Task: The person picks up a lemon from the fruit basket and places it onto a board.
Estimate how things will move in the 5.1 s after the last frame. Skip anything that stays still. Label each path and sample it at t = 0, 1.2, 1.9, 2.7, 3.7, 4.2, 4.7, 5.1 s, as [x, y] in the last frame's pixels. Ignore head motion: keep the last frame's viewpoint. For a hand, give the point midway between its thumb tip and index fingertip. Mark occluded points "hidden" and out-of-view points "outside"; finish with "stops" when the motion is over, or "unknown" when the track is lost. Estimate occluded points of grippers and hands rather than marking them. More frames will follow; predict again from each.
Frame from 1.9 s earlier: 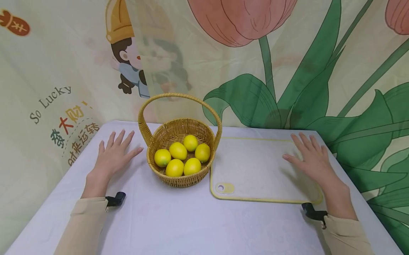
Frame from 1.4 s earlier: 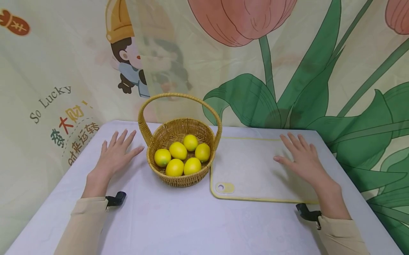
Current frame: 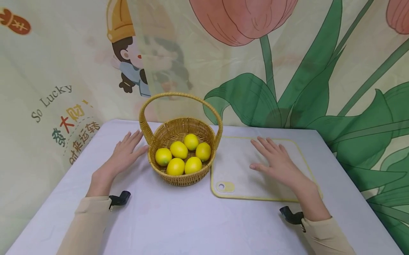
right hand: [250, 153] [231, 159] [212, 169] [198, 164] [191, 154] [186, 159] [184, 165] [183, 166]

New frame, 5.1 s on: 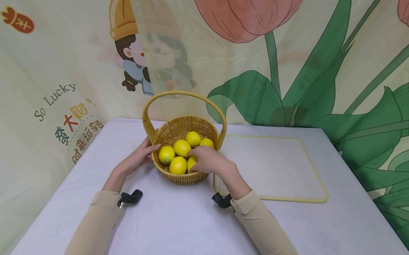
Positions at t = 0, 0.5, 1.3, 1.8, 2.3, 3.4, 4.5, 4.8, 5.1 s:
yellow lemon: [194, 164] [194, 162] [192, 158] [195, 155] [199, 154] [224, 144] [240, 132] stops
right hand: [187, 165] [187, 164] [187, 158] [190, 156] [194, 155] [216, 145] [233, 131] stops

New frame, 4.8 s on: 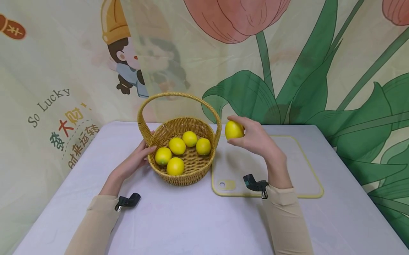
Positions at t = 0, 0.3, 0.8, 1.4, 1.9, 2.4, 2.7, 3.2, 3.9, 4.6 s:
yellow lemon: [234, 131] [232, 132] [228, 136] [224, 141] stops
right hand: [228, 130] [226, 131] [223, 134] [219, 141] [219, 140] [220, 140] [219, 141] [218, 142] [215, 142] [218, 141]

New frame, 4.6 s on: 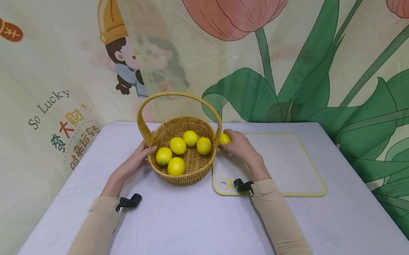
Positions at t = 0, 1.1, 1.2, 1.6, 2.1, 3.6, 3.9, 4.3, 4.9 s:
right hand: [219, 140] [225, 134] [225, 133] [226, 128] [226, 123] [199, 139] [188, 148] [178, 158] [174, 162]

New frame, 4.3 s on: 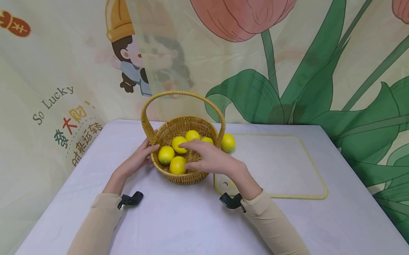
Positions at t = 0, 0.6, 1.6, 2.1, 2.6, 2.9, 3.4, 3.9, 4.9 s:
yellow lemon: [178, 166] [178, 166] [179, 165] [179, 164] [181, 164] [182, 163] [183, 161] [190, 157] [206, 149]
right hand: [181, 157] [176, 161] [174, 164] [178, 163] [176, 165] [177, 165] [178, 163] [185, 159] [201, 151]

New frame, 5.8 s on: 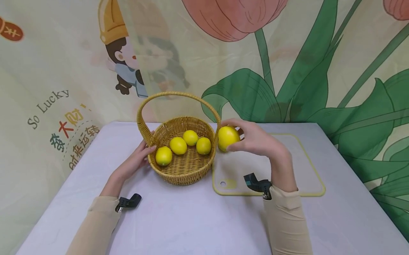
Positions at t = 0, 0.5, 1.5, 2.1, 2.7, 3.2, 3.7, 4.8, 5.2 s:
yellow lemon: [228, 137] [238, 132] [240, 135] [240, 139] stops
right hand: [223, 138] [233, 132] [236, 134] [236, 137] [237, 139] [237, 138] [237, 138] [233, 134] [229, 138]

